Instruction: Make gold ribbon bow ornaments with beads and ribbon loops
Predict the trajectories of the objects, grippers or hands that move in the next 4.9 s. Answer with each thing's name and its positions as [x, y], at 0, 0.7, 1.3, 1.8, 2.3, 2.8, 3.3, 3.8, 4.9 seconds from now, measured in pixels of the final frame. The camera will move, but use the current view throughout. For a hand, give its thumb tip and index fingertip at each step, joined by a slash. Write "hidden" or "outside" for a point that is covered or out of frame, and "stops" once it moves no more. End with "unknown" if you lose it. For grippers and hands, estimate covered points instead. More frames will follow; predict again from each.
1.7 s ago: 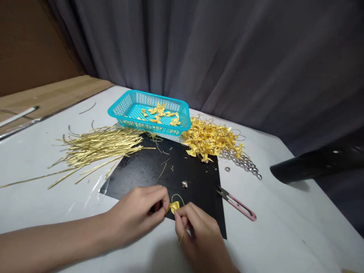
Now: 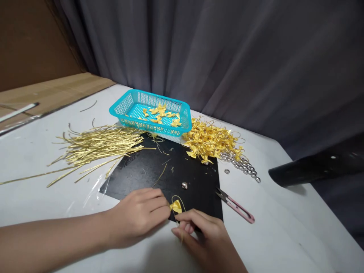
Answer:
gold ribbon bow: [176, 206] [179, 216] [182, 231] [181, 237] [177, 231] stops
silver bead: [185, 185] [185, 185] [185, 185] [185, 185] [185, 185] [185, 185] [177, 198] [177, 202] [180, 204]
needle with gold thread: [180, 205] [177, 213] [191, 214] [211, 221] [207, 218] [194, 222] hidden hidden hidden
left hand: [167, 213]/[163, 222] [166, 220]/[162, 234] [170, 236]/[167, 252] [173, 242]/[172, 260] [161, 181]/[155, 177] [167, 195]/[178, 187] [167, 195]/[174, 193] [177, 206]/[179, 203] [173, 206]/[176, 202]
right hand: [178, 227]/[175, 225] [193, 224]/[189, 208] [203, 196]/[201, 200] [308, 188]/[312, 190] [225, 195]/[224, 188] [200, 200]/[197, 204] [182, 206]/[177, 210] [180, 211]/[180, 212] [182, 211]/[180, 218]

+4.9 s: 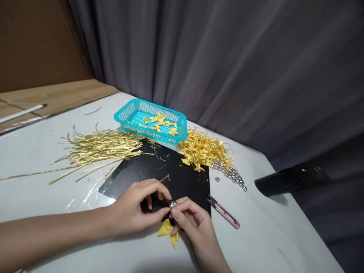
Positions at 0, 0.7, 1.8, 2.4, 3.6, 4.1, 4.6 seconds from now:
gold ribbon bow: [169, 231] [169, 231] [174, 244] [176, 229] [174, 232] stops
silver bead: [173, 205] hidden [179, 230] [174, 220] [173, 223] stops
needle with gold thread: hidden hidden [237, 211] [277, 212] [182, 226] [182, 226] [186, 234]
left hand: [167, 206]/[170, 202] [173, 211]/[170, 211] [170, 240]/[170, 243] [165, 228]/[171, 235] [166, 232]/[162, 238] [161, 237]/[162, 248] [164, 235]/[160, 246]
right hand: [174, 210]/[173, 217] [169, 212]/[170, 208] [255, 202]/[264, 209] [338, 199]/[347, 202] [187, 234]/[182, 245] [187, 234]/[183, 245] [184, 231]/[185, 246]

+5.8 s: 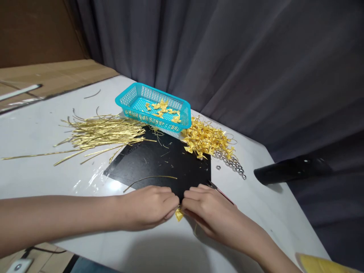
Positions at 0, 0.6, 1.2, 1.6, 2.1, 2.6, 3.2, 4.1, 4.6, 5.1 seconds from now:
gold ribbon bow: [179, 214] [178, 214] [179, 214] [178, 214] [180, 208] [181, 207] [181, 205] [178, 202] [178, 201] [174, 205]
silver bead: [179, 207] hidden hidden hidden [178, 201] hidden hidden [175, 197] stops
needle with gold thread: [196, 227] hidden hidden hidden [192, 210] [187, 201] [174, 217] hidden hidden [183, 252]
left hand: [173, 207]/[166, 217] [169, 209]/[164, 211] [171, 208]/[165, 205] [170, 210]/[163, 206] [172, 204]/[163, 200] [172, 202]/[163, 198] [170, 202]/[160, 194] [170, 199]/[160, 188] [172, 199]/[161, 190] [164, 177]/[166, 175]
right hand: [187, 209]/[191, 220] [187, 209]/[180, 215] [185, 206]/[181, 215] [181, 209]/[177, 216] [194, 194]/[193, 197] [196, 206]/[186, 194] [194, 215]/[182, 205] unknown

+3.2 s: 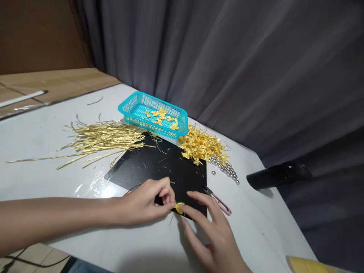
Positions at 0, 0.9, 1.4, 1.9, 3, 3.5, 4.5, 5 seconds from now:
gold cord strand: [135, 187] [135, 187] [135, 187] [135, 187] [188, 187] [169, 193] [178, 203] [177, 204]
needle with gold thread: [172, 218] hidden hidden [182, 244] [173, 227] [188, 193] [173, 229] [172, 229]
left hand: [168, 205]/[160, 197] [168, 203]/[159, 191] [170, 202]/[160, 193] [163, 181]/[165, 179] [180, 192]/[180, 205] [178, 187]/[176, 198] [177, 195]/[175, 205] [176, 197]/[175, 208]

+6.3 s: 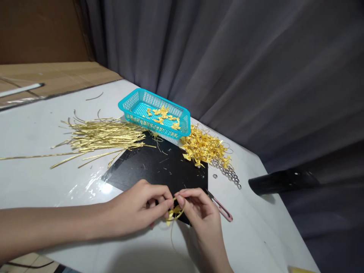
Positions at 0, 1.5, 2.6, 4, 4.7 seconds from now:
gold cord strand: [176, 215] [172, 221] [173, 222] [173, 223] [174, 226]
left hand: [174, 202]/[170, 217] [170, 204]/[161, 217] [167, 209]/[160, 219] [167, 210]/[161, 220] [164, 213]/[161, 220]
right hand: [179, 197]/[180, 197] [176, 203]/[177, 204] [176, 206]/[181, 203] [176, 208]/[174, 211] [178, 208]/[176, 215]

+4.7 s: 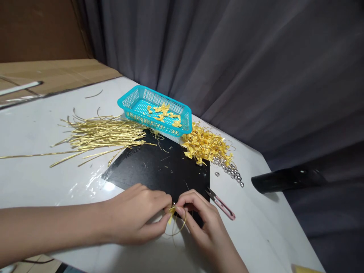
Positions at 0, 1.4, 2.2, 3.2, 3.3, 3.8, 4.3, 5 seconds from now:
gold ribbon bow: [171, 213] [174, 210] [171, 220] [170, 205] [169, 205] [168, 205] [172, 203] [168, 194]
gold cord strand: [176, 225] [194, 236] [206, 194] [173, 216] [173, 217] [169, 215] [169, 218] [169, 207]
needle with gold thread: [173, 240] [176, 240] [187, 189] [189, 189] [189, 189] [189, 189] [178, 206] [209, 188]
left hand: [165, 212]/[162, 219] [172, 218]/[166, 212] [170, 214]/[170, 208] [171, 201]/[172, 206] [172, 200]/[171, 204] [170, 203]/[169, 200] [165, 204]/[163, 203] [158, 197]/[154, 197]
right hand: [179, 207]/[177, 214] [190, 219]/[191, 226] [209, 188]/[208, 192] [176, 202]/[174, 206] [176, 202]/[173, 206] [176, 203]/[171, 207] [180, 204]/[171, 194] [247, 181]/[246, 177]

